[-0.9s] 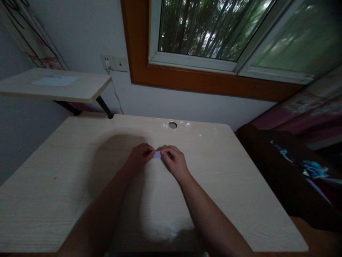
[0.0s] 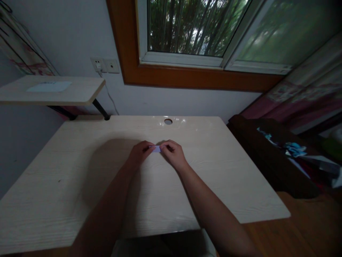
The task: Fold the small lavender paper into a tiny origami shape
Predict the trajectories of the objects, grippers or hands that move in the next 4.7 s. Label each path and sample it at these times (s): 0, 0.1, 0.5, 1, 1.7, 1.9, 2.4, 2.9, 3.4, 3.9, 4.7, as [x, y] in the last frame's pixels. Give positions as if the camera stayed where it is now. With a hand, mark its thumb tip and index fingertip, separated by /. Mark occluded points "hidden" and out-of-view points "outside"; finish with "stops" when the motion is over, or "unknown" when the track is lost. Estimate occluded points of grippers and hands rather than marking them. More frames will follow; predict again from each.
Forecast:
left hand: [155, 148]/[155, 148] [154, 149]/[155, 150] [154, 150]/[155, 151] [152, 149]/[153, 150] [152, 150]/[153, 151] [152, 151]/[154, 152] [152, 150]/[153, 152] [149, 147]/[150, 148] [152, 149]/[153, 150] [145, 143]/[146, 145] [148, 145]/[148, 146]
right hand: [163, 147]/[160, 148] [161, 148]/[159, 149] [159, 151]/[157, 151] [162, 148]/[158, 147] [160, 150]/[158, 150] [159, 151]/[157, 151] [161, 152]/[158, 151] [161, 148]/[160, 147] [162, 147]/[160, 149] [169, 143]/[167, 145] [167, 143]/[165, 141]

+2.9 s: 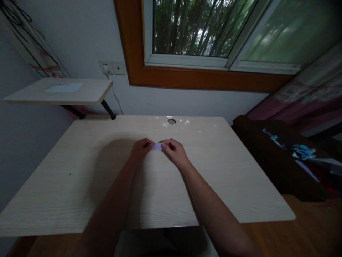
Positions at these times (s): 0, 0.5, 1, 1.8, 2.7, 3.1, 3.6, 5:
small lavender paper: [157, 147] [159, 149] [164, 144] [158, 142] stops
right hand: [165, 145]/[163, 145] [165, 145]/[163, 147] [172, 142]/[170, 144] [170, 141]/[168, 139] [167, 144]/[168, 138] [167, 143]/[168, 138] [167, 144]/[168, 137] [170, 142]/[172, 135]

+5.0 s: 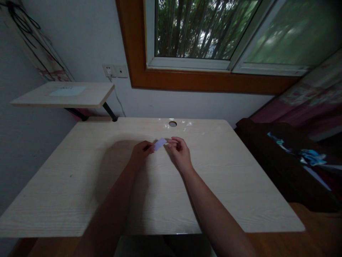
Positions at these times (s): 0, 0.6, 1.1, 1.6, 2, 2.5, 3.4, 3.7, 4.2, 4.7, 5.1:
left hand: [154, 146]/[154, 149] [154, 147]/[154, 148] [157, 149]/[157, 150] [159, 151]/[160, 151] [157, 149]/[156, 136] [156, 149]/[154, 134] [157, 148]/[153, 135] [156, 147]/[156, 139] [157, 147]/[158, 144] [157, 147]/[157, 146] [159, 148]/[159, 148]
right hand: [170, 145]/[172, 139] [168, 147]/[170, 140] [164, 150]/[167, 140] unknown

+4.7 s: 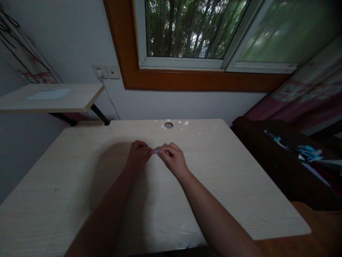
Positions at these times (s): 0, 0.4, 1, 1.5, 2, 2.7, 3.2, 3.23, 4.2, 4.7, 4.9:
left hand: [152, 152]/[152, 151] [154, 153]/[155, 153] [152, 151]/[152, 152] [147, 147]/[148, 147] [154, 153]/[154, 153] [152, 151]/[151, 152] [151, 150]/[151, 151] [151, 150]/[151, 151] [145, 145]/[145, 147] [147, 147]/[148, 143] [148, 147]/[148, 143]

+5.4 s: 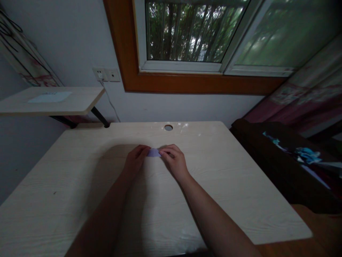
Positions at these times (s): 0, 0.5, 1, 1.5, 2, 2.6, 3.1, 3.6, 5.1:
left hand: [148, 149]/[150, 149] [150, 152]/[149, 150] [152, 154]/[151, 149] [153, 154]/[151, 150] [151, 153]/[151, 151] [153, 155]/[152, 153] [153, 155]/[154, 153] [152, 154]/[152, 154] [153, 156]/[154, 156]

